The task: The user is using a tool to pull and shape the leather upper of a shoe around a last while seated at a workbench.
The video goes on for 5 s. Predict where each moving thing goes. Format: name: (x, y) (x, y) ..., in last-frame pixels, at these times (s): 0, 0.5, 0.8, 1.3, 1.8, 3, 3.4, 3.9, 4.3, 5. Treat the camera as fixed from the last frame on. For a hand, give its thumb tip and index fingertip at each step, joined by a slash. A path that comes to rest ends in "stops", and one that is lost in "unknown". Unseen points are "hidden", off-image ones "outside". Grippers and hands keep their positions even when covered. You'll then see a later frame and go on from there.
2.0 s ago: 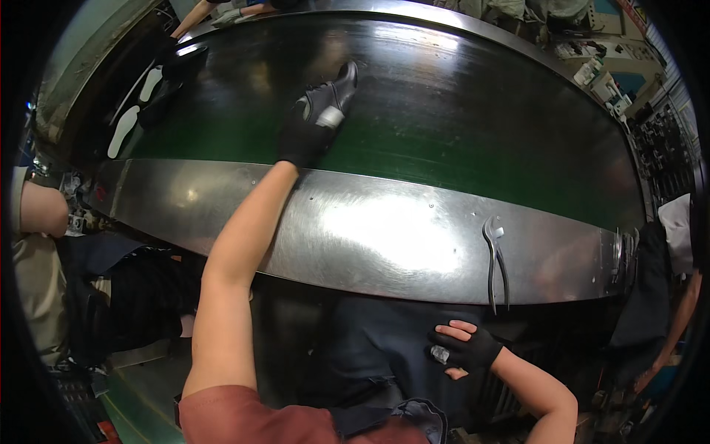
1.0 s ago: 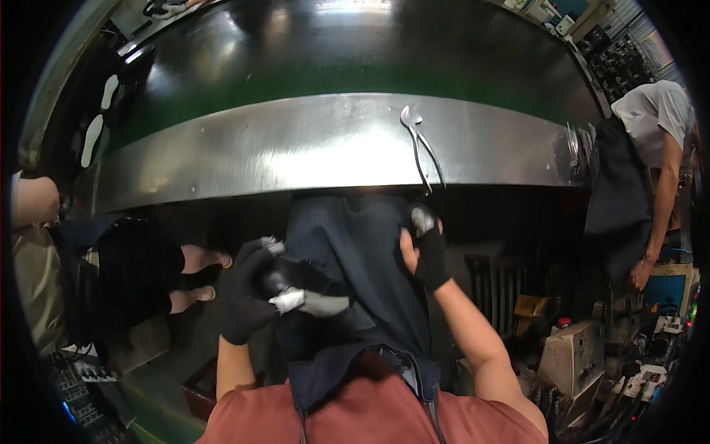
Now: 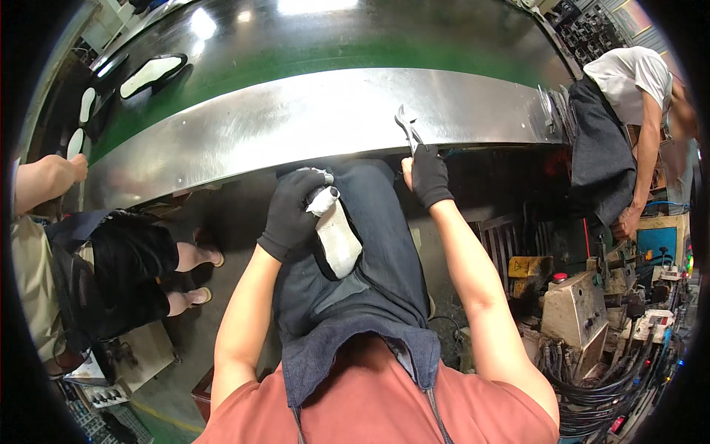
black leather shoe on a last with white insole: (335, 231) (329, 235) (329, 237) (330, 237) (332, 239) (344, 290) (349, 303) (350, 252) (348, 246) (349, 241)
metal lasting pliers: (412, 137) (355, 241) (345, 244) (339, 235) (341, 235) (380, 329) (390, 339) (372, 240) (363, 237) (364, 249)
left hand: (330, 197)/(327, 180) (330, 197)/(331, 184) (307, 177)/(334, 189) (316, 179)/(339, 192) (318, 174)/(339, 191) (312, 265)/(339, 236) (316, 284)/(340, 256) (337, 232)/(328, 222) (345, 266)/(322, 238) (350, 273)/(324, 245)
right hand: (410, 158)/(419, 157) (367, 267)/(354, 265) (361, 257)/(339, 255) (342, 256)/(344, 267) (346, 251)/(345, 259) (381, 330)/(379, 320) (394, 333)/(389, 327) (380, 238)/(373, 266) (373, 235)/(371, 260) (379, 256)/(395, 244)

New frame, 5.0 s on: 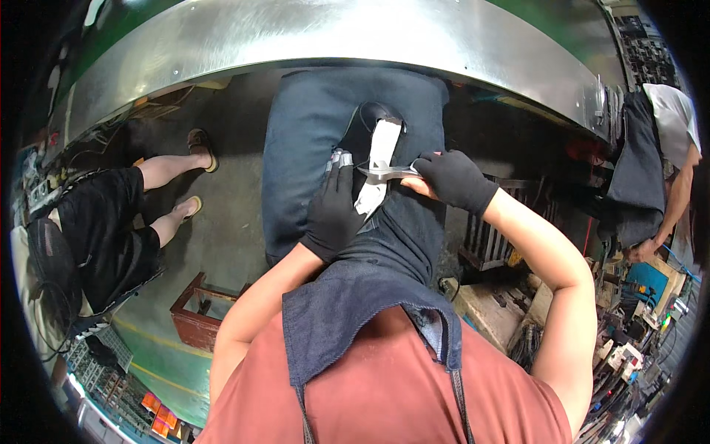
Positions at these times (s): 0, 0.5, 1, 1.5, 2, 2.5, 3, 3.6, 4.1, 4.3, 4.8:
black leather shoe on a last with white insole: (373, 159) (378, 157) (367, 157) (370, 172) (379, 162) (359, 155) (373, 152) (353, 135) (369, 144) (378, 144) (371, 141)
metal lasting pliers: (394, 173) (409, 193) (368, 195) (404, 210) (386, 217) (402, 218) (379, 189) (393, 183) (385, 183) (387, 161) (384, 184)
left hand: (366, 196)/(342, 158) (366, 156)/(348, 132) (384, 172)/(339, 129) (349, 207)/(338, 190) (370, 222)/(351, 178) (359, 167)/(329, 123) (364, 211)/(335, 165) (346, 162)/(330, 142) (353, 177)/(351, 156) (366, 175)/(366, 154) (368, 157)/(344, 122)
right hand: (406, 185)/(423, 175) (418, 188)/(428, 206) (404, 208)/(429, 184) (413, 224)/(415, 231) (400, 243)/(411, 230) (425, 235)/(437, 235) (402, 196)/(423, 188) (410, 200)/(433, 191) (401, 193)/(414, 195) (403, 179)/(422, 184) (407, 197)/(436, 187)

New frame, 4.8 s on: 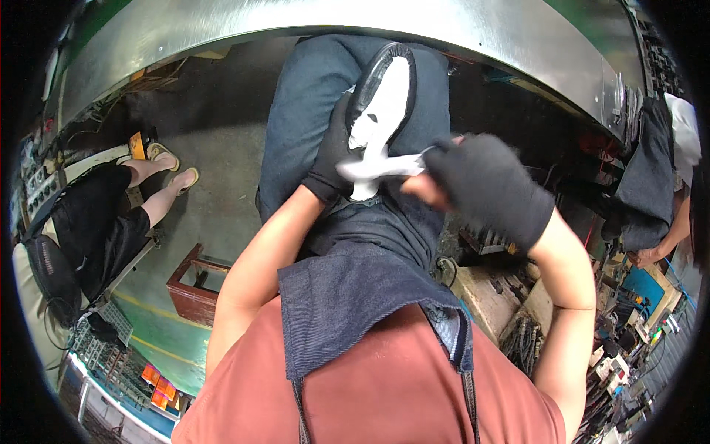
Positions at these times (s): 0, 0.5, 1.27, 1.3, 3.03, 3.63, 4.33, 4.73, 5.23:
black leather shoe on a last with white insole: (379, 117) (380, 118) (366, 130) (365, 133) outside outside outside outside hidden
black leather shoe on a last with white insole: hidden hidden hidden hidden hidden hidden (339, 145) (355, 114) (366, 116)
metal lasting pliers: (388, 168) (441, 177) (437, 171) (436, 170) (419, 198) (409, 173) (439, 133) (386, 147) (383, 129)
left hand: (374, 135)/(351, 95) (363, 133)/(352, 119) (385, 152)/(373, 110) (383, 151)/(376, 113) outside outside (353, 173)/(333, 104) (374, 71)/(377, 45) (358, 37)/(391, 56)
right hand: (412, 185)/(445, 176) (444, 187)/(447, 209) (435, 182)/(420, 204) (433, 186)/(417, 206) (430, 212)/(426, 206) (408, 191)/(405, 192) (430, 154)/(409, 167) (387, 177)/(382, 177) (386, 146)/(365, 178)

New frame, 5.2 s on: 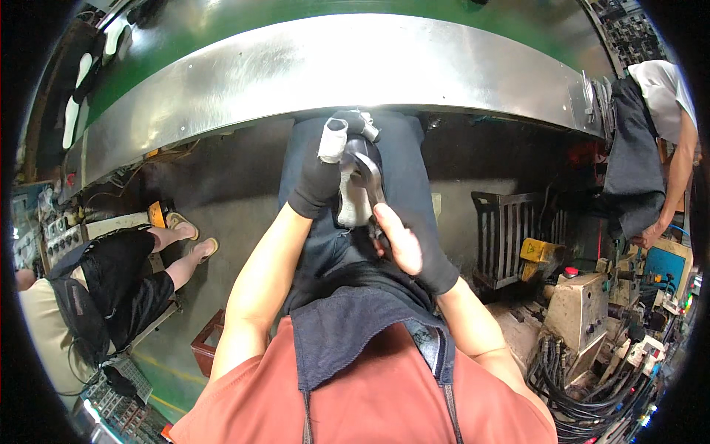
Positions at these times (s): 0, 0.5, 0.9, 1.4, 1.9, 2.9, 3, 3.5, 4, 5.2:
black leather shoe on a last with white insole: (356, 183) (353, 238) (367, 255) (368, 203) (372, 194) (368, 194) (369, 195) (376, 194) (378, 197) (381, 187)
metal lasting pliers: (373, 191) (376, 285) (396, 311) (384, 191) (399, 211) (361, 237) (379, 234) (394, 264) (356, 320) (383, 230)
left hand: (340, 123)/(368, 131) (304, 205)/(347, 174) (324, 208)/(361, 191) (358, 201)/(339, 172) (376, 223)/(342, 192) (376, 225)/(335, 182) (372, 245)/(337, 206) (365, 234)/(356, 212) (383, 256)/(353, 208) (375, 240)/(343, 200)
right hand: (377, 204)/(366, 233) (373, 288)/(380, 271) (389, 306)/(400, 284) (384, 193)/(383, 220) (401, 214)/(417, 215) (383, 244)/(394, 225) (397, 246)/(404, 238) (411, 281)/(425, 280) (376, 307)/(394, 286) (403, 237)/(423, 229)

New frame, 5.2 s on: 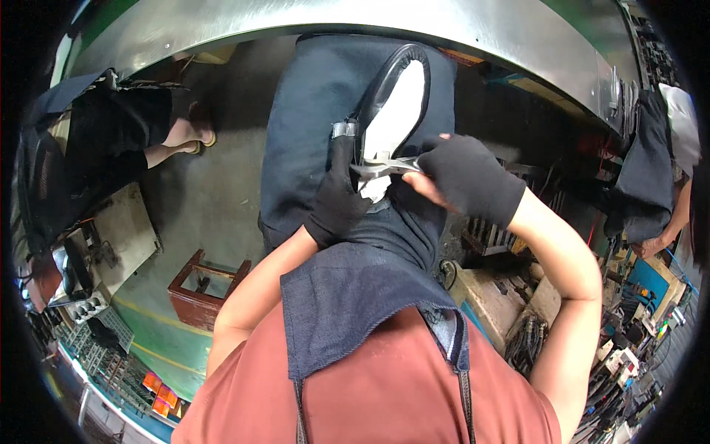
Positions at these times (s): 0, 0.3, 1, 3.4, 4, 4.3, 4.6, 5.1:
black leather shoe on a last with white insole: (392, 120) (370, 110) (368, 111) (381, 111) (368, 55) outside stops
metal lasting pliers: (388, 168) (391, 153) (353, 225) (367, 197) (431, 150) (428, 147) (429, 146) (421, 139)
left hand: (376, 180)/(345, 128) (361, 156)/(345, 127) (351, 142)/(353, 119) (390, 152)/(368, 101) (376, 41)/(378, 25) outside (338, 110)/(325, 81) unknown
right hand: (412, 179)/(434, 175) (411, 161)/(427, 142) (385, 215)/(400, 190) (395, 196)/(412, 175) (434, 160)/(419, 180) (427, 159)/(415, 179) (429, 158)/(417, 178) (422, 151)/(410, 172)

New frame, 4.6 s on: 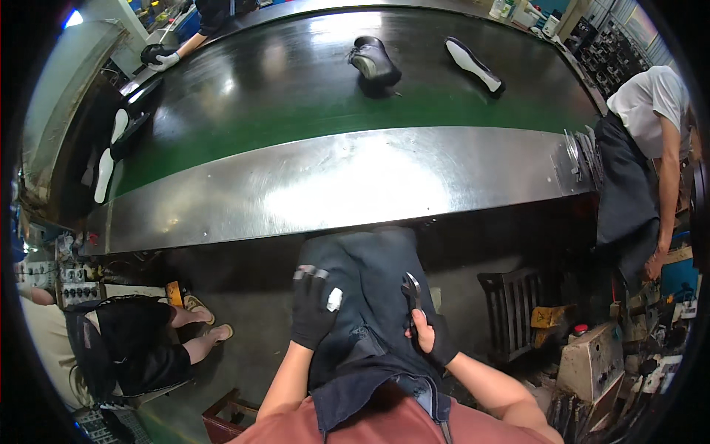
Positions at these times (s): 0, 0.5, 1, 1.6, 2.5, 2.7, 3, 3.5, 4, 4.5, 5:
metal lasting pliers: (413, 301) (404, 299) (412, 299) (412, 301) (418, 296) (423, 282) (385, 239) (414, 260) (416, 270) (407, 283) (386, 304)
right hand: (413, 311)/(408, 327) (405, 308)/(402, 324) (413, 309)/(408, 325) (415, 309)/(408, 326) (421, 304)/(411, 317) (426, 287)/(411, 302) (395, 233)/(381, 255) (415, 263)/(402, 275) (417, 276)/(402, 286) (416, 285)/(393, 302) (386, 294)/(376, 311)

